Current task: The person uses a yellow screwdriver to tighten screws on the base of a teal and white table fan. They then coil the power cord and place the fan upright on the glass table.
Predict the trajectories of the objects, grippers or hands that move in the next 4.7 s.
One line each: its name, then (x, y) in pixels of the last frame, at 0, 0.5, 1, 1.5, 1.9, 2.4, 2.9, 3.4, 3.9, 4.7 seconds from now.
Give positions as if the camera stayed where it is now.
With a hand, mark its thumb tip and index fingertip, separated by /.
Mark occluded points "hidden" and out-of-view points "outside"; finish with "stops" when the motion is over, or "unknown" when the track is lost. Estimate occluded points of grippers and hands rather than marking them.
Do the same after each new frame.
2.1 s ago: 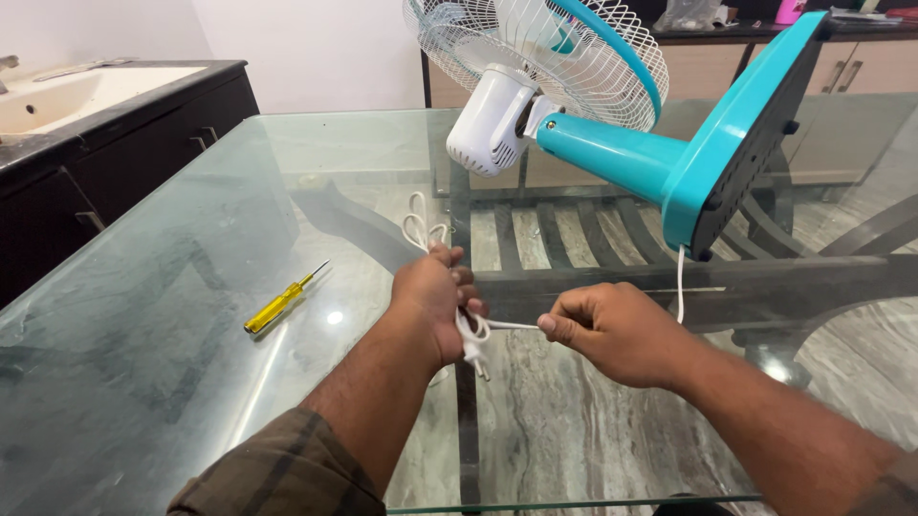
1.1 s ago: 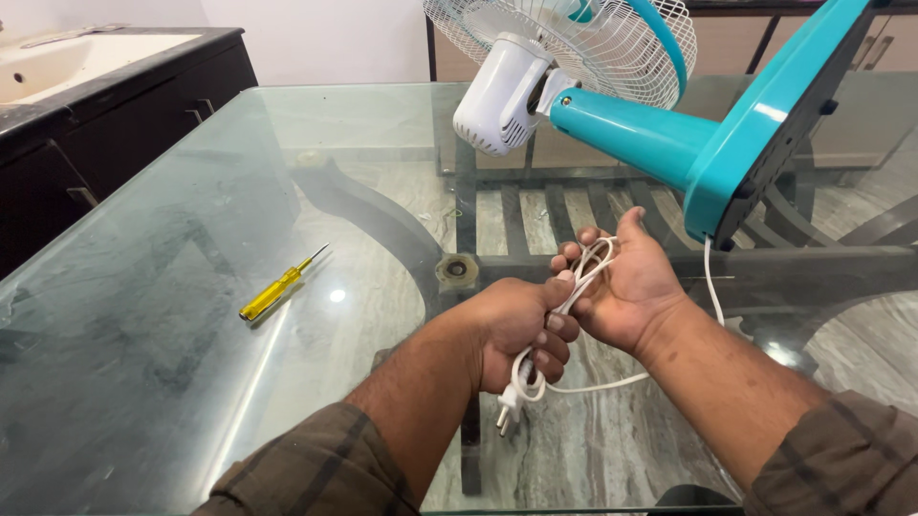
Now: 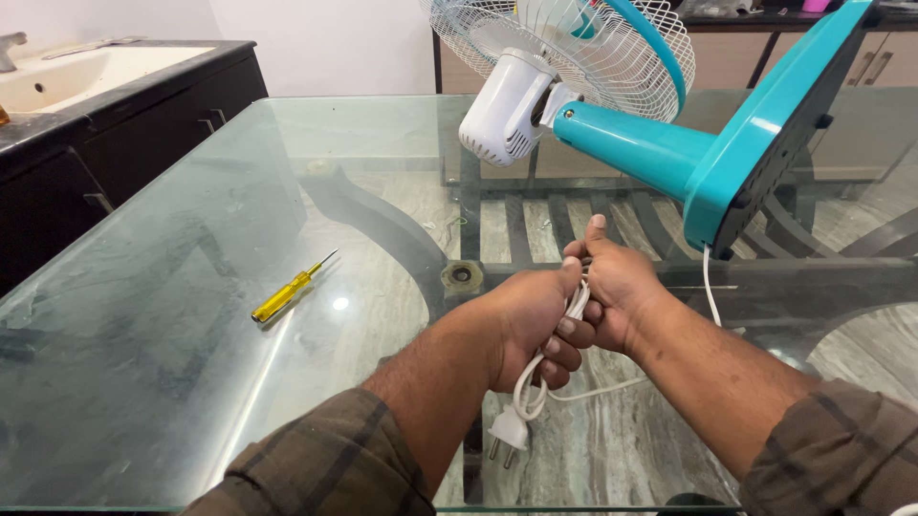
white power cord with plug: (554, 341) (543, 322) (487, 314) (471, 306) (420, 271) (417, 262) (422, 264) (472, 255) (515, 236) (540, 238)
thin rubber band: hidden (604, 255) (538, 221) (538, 221) (538, 221) (460, 220) (497, 232) (559, 223) (567, 220) (594, 180)
left hand: (572, 254)/(585, 313) (576, 277)/(574, 301) (522, 266)/(520, 299) (488, 256)/(489, 286) (405, 221)/(411, 243) (408, 223)/(413, 241) (420, 222)/(423, 244) (500, 220)/(511, 242) (567, 211)/(559, 237) (576, 202)/(566, 230)
right hand: (598, 220)/(571, 254) (612, 222)/(562, 240) (556, 262)/(545, 254) (546, 249)/(536, 237) (518, 251)/(520, 238) (479, 251)/(457, 227) (495, 237)/(482, 226) (567, 220)/(566, 213) (571, 222)/(567, 213) (641, 156)/(614, 126)

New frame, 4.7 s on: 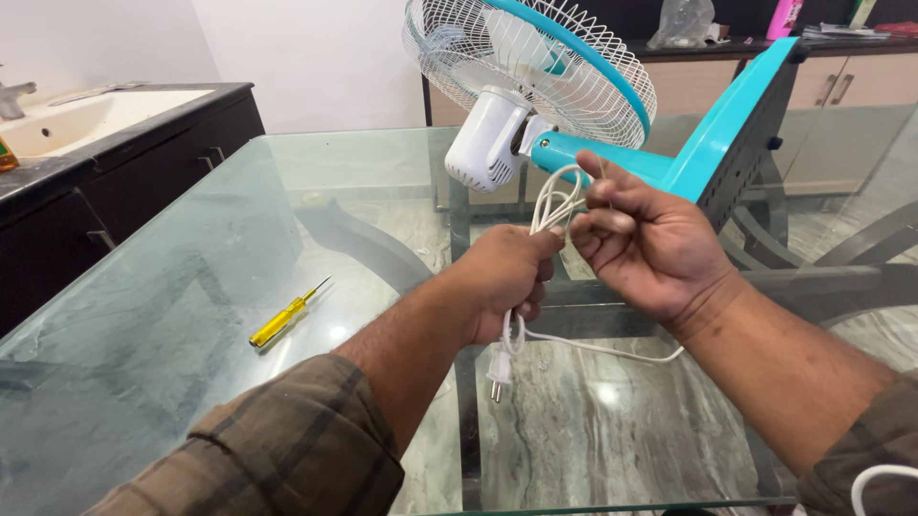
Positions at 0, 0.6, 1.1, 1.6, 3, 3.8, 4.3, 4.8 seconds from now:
white power cord with plug: (528, 265) (504, 265) (523, 288) (526, 267) (493, 276) (517, 270) (529, 270) (536, 295)
thin rubber band: (577, 209) (591, 199) hidden hidden (537, 295) (565, 239) (580, 230) (564, 261)
left hand: (559, 231)/(551, 257) (523, 228)/(522, 261) (553, 242)/(530, 306) (530, 224)/(538, 254) (499, 228)/(514, 264) (519, 215)/(536, 249) (548, 240)/(550, 234) (560, 283)/(577, 263)
right hand: (616, 188)/(589, 162) (568, 218)/(573, 192) (551, 304)/(550, 265) (550, 242)/(546, 227) (564, 290)/(570, 323) (633, 209)/(624, 212) (603, 205)/(585, 207) (578, 217)/(572, 232)

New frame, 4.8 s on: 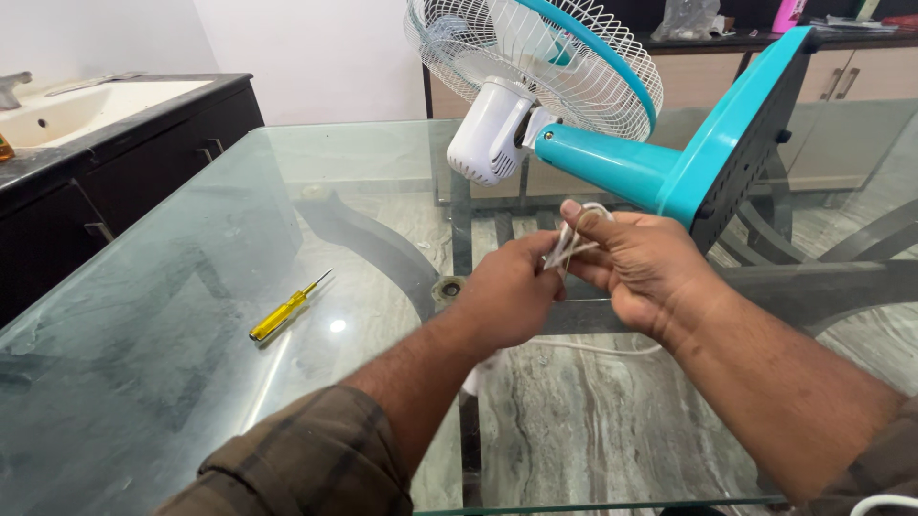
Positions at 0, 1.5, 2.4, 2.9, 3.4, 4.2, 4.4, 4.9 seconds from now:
white power cord with plug: (534, 287) (546, 325) (542, 355) (548, 322) (509, 268) (521, 290) (526, 276) (540, 264)
thin rubber band: (562, 252) (554, 316) (542, 351) (552, 309) (557, 241) (563, 250) (569, 240) (570, 255)
left hand: (558, 275)/(576, 254) (553, 304)/(534, 266) (545, 274)/(521, 253) (558, 354)/(546, 296) (521, 234)/(535, 246) (525, 251)/(541, 267) (526, 235)/(541, 248) (556, 241)/(555, 218)
right hand: (577, 208)/(571, 223) (566, 296)/(560, 292) (543, 341)/(552, 353) (572, 295)/(552, 306) (605, 226)/(586, 231) (609, 213)/(619, 219) (613, 238)/(619, 203) (578, 214)/(575, 225)

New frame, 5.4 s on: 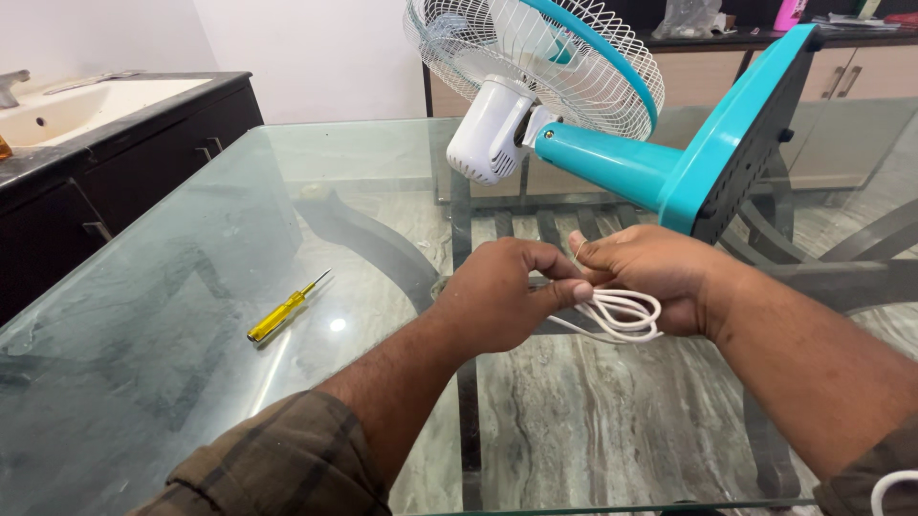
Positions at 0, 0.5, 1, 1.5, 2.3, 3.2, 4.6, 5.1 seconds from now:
white power cord with plug: (562, 301) (553, 287) (546, 282) (536, 271) (534, 265) (522, 270) (504, 254) (506, 224)
thin rubber band: (578, 267) (566, 256) (568, 255) (558, 246) (560, 249) hidden (502, 223) (513, 189)
left hand: (585, 295)/(573, 290) (563, 268)/(549, 277) (555, 263)/(552, 257) (556, 257)/(541, 265) (555, 255)/(531, 250) (529, 250)/(518, 292) (507, 235)/(489, 207) (511, 123)/(507, 146)
right hand: (577, 232)/(566, 275) (578, 238)/(564, 275) (579, 244)/(563, 264) (578, 237)/(555, 245) (575, 236)/(549, 255) (545, 247)/(522, 263) (750, 182)/(767, 193) (902, 49)/(872, 91)

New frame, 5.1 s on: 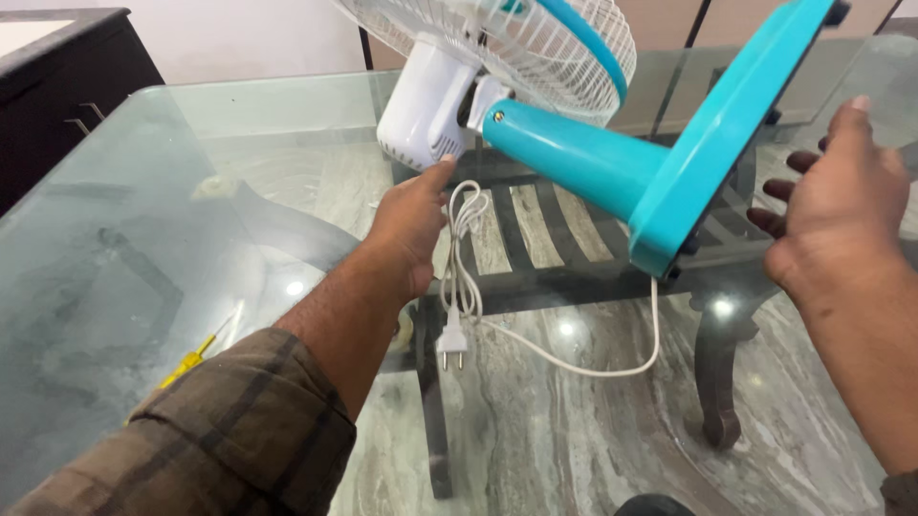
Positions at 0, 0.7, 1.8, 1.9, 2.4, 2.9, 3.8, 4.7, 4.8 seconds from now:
teal and white table fan: (556, 118) (537, 128) (489, 155) (492, 156) (504, 174) (533, 179) (540, 164) (539, 141) (544, 158)
left hand: (446, 168)/(446, 183) outside (368, 29)/(257, 66) (370, 65)/(260, 109) (336, 174)/(273, 272) (356, 217)/(246, 204) (357, 213)/(267, 169) (325, 182)/(291, 165) (316, 154)/(287, 154)
right hand: (857, 105)/(824, 136) (789, 7)/(724, 101) (664, 97)/(662, 112) (666, 94)/(658, 107) (686, 107)/(675, 84) (725, 135)/(723, 87) (720, 163)/(775, 145) (740, 182)/(754, 188) (735, 172)/(748, 178)

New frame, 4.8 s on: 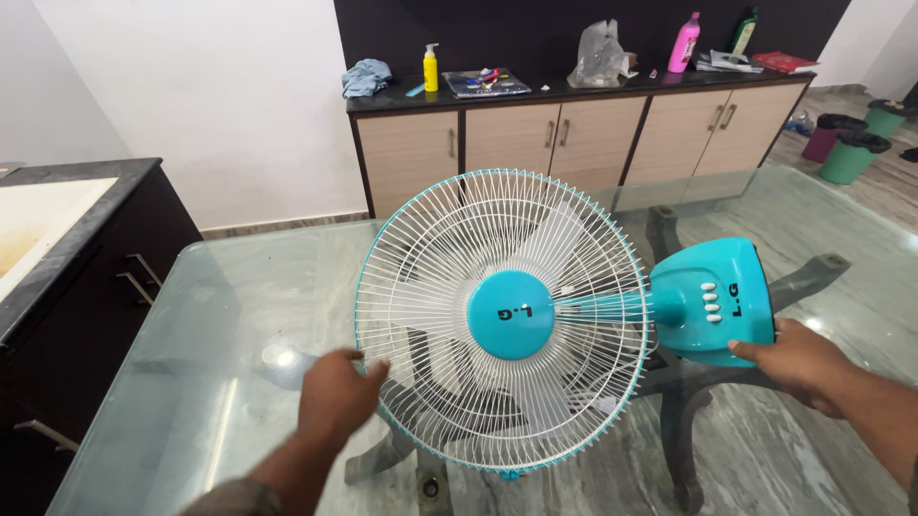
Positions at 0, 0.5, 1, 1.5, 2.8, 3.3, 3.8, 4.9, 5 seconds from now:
yellow screwdriver: outside outside outside outside outside outside outside (542, 272) (540, 260)
left hand: (387, 364)/(355, 353) (402, 352)/(378, 324) (412, 432)/(382, 399) outside/(387, 496) outside/(303, 511) outside outside/(287, 510) (422, 370)/(420, 346) (429, 355)/(427, 336)
right hand: (731, 346)/(740, 342) (724, 352)/(735, 337) (741, 384)/(771, 337) (744, 398)/(762, 338) (667, 502)/(662, 441) (667, 508)/(664, 467) (628, 477)/(624, 446) (547, 286)/(546, 266) (545, 273)/(538, 256)

